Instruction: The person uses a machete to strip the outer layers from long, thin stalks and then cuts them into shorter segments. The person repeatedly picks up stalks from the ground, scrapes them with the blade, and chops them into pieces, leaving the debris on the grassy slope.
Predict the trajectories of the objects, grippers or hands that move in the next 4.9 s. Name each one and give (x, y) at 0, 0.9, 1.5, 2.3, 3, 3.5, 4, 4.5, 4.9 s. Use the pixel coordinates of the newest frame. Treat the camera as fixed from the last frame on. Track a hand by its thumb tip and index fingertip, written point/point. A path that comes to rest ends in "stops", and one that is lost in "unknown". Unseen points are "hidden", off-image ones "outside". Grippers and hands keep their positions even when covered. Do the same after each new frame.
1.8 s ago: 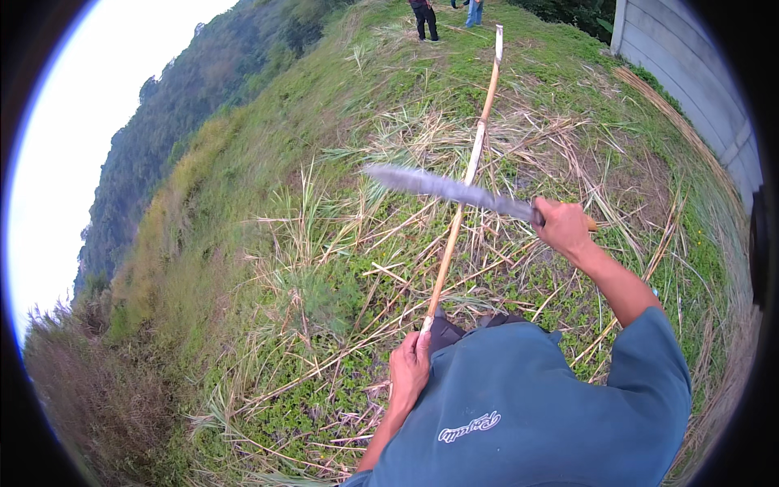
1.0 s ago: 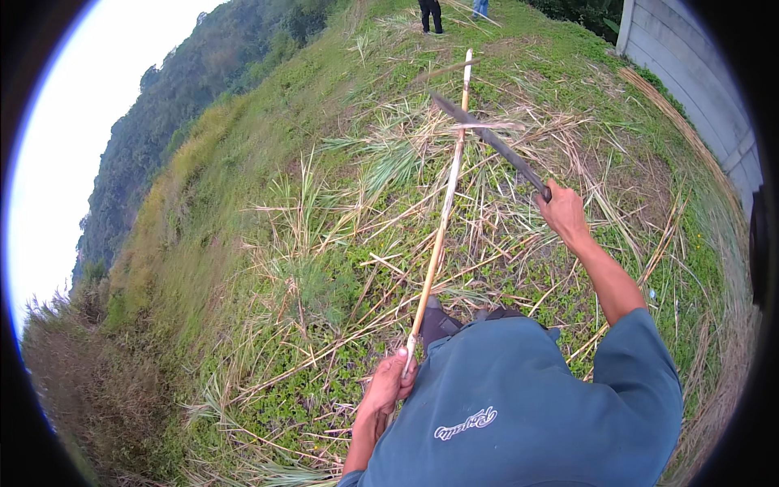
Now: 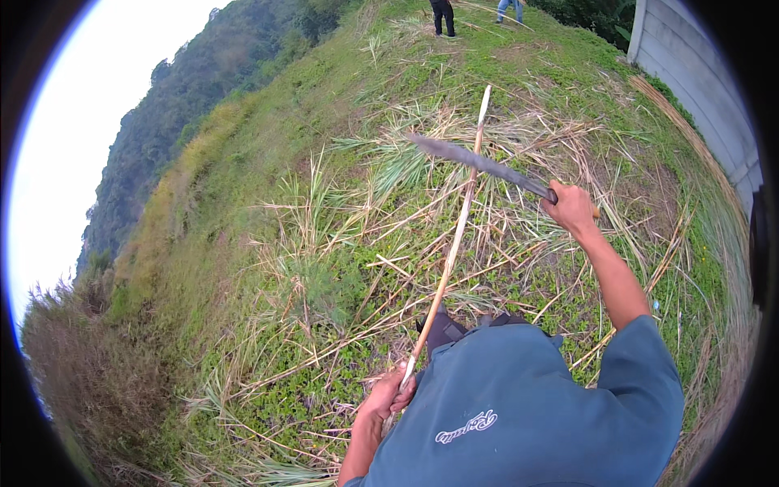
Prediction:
machete with wooden handle: (502, 172) (566, 152) (550, 139) (530, 165) (567, 73) (412, 270) (438, 174) (465, 155) (461, 135)
long pale cane stalk: (450, 262) (419, 352) (431, 311) (396, 336) (418, 331) (433, 257) (428, 232) (448, 277) (434, 297)
left hand: (401, 363)/(410, 389) (412, 367)/(406, 374) (423, 328)/(417, 322) (432, 306)/(422, 306) (362, 418)/(357, 423) (418, 339)/(424, 343) (415, 349)/(428, 358) (431, 330)/(451, 338) (422, 406)/(433, 402)
right hand: (547, 197)/(554, 193) (550, 171)/(548, 175) (524, 154)/(525, 158) (523, 175)/(511, 175) (537, 89)/(529, 91) (478, 283)/(484, 275) (495, 212)/(502, 209) (451, 192)/(459, 200) (444, 164)/(450, 167)

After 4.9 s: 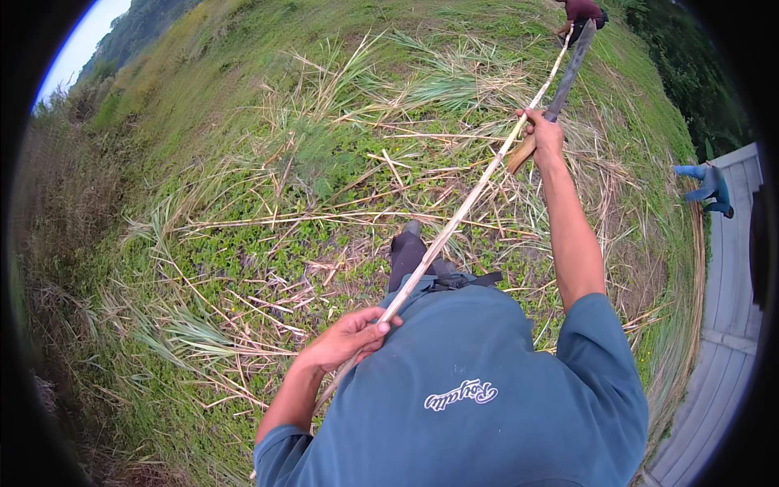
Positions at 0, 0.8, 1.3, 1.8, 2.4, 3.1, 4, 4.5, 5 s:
machete with wooden handle: (560, 97) (518, 188) (482, 237) (521, 172) (501, 219) (500, 225) (474, 210) (532, 195) (514, 247)
long pale cane stalk: (456, 219) (430, 237) (430, 245) (421, 251) (472, 236) (483, 219) (452, 184) (461, 199) (425, 238)
left hand: (392, 328)/(401, 328) (400, 281)/(390, 280) (427, 247)/(423, 260) (380, 287)/(366, 287) (397, 274)/(389, 270) (380, 258)/(378, 257) (341, 247)/(332, 276) (337, 270)/(330, 295) (330, 279)/(311, 287)
right hand: (527, 108)/(530, 114) (532, 236)/(538, 236) (474, 249)/(487, 251) (502, 205)/(504, 212) (522, 273)/(529, 273) (514, 271)/(519, 270) (498, 258)/(504, 254) (529, 237)/(532, 242) (509, 269)/(510, 276)

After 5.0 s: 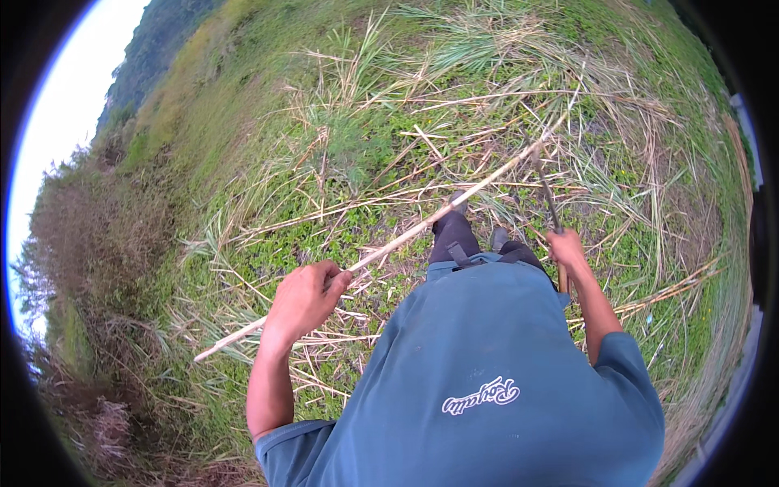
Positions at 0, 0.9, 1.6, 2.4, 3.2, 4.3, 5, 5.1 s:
machete with wooden handle: (551, 209) (514, 172) (425, 219) (465, 184) hidden (578, 304) (567, 236) (563, 216)
long pale cane stalk: (420, 226) (358, 240) (354, 268) (354, 228) (403, 172) (403, 172) (548, 189) (555, 189)
left hand: (348, 275)/(334, 284) (320, 270)/(317, 284) (326, 307)/(334, 321) (326, 252)/(321, 260) (308, 215)/(303, 226) (469, 239)/(465, 237) (513, 239)/(517, 247) (516, 245)/(520, 253)
right hand: (548, 235)/(551, 241) (529, 235)/(537, 232) (469, 261)/(480, 253) (477, 232)/(489, 235) (541, 269)/(551, 271) (571, 325)/(575, 331) (547, 263)/(549, 271) (542, 238)/(545, 244)

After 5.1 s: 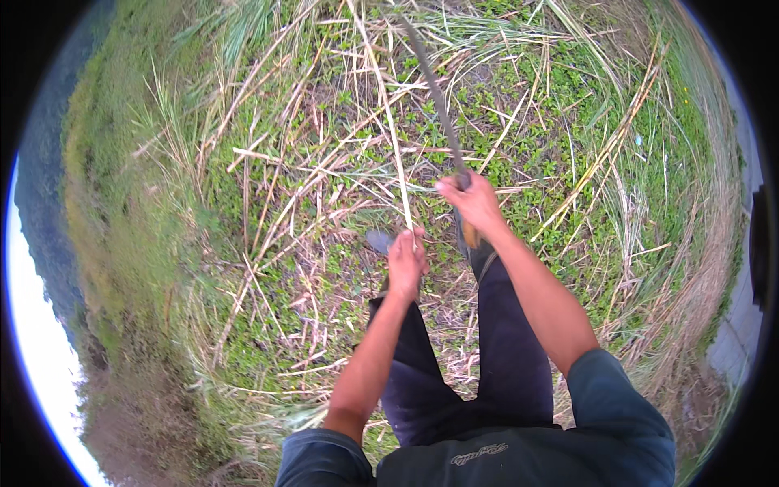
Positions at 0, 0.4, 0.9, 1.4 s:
machete with wooden handle: (448, 128) (502, 181) (642, 208) (639, 251)
long pale cane stalk: (388, 116) (558, 88) (720, 158) (746, 256)
left hand: (408, 232)/(424, 235) (503, 295)/(512, 296) (426, 303)/(429, 302) (396, 303)/(398, 307)
right hand: (438, 191)/(452, 190) (487, 199)/(496, 180) (611, 276)/(613, 273) (631, 250)/(631, 254)

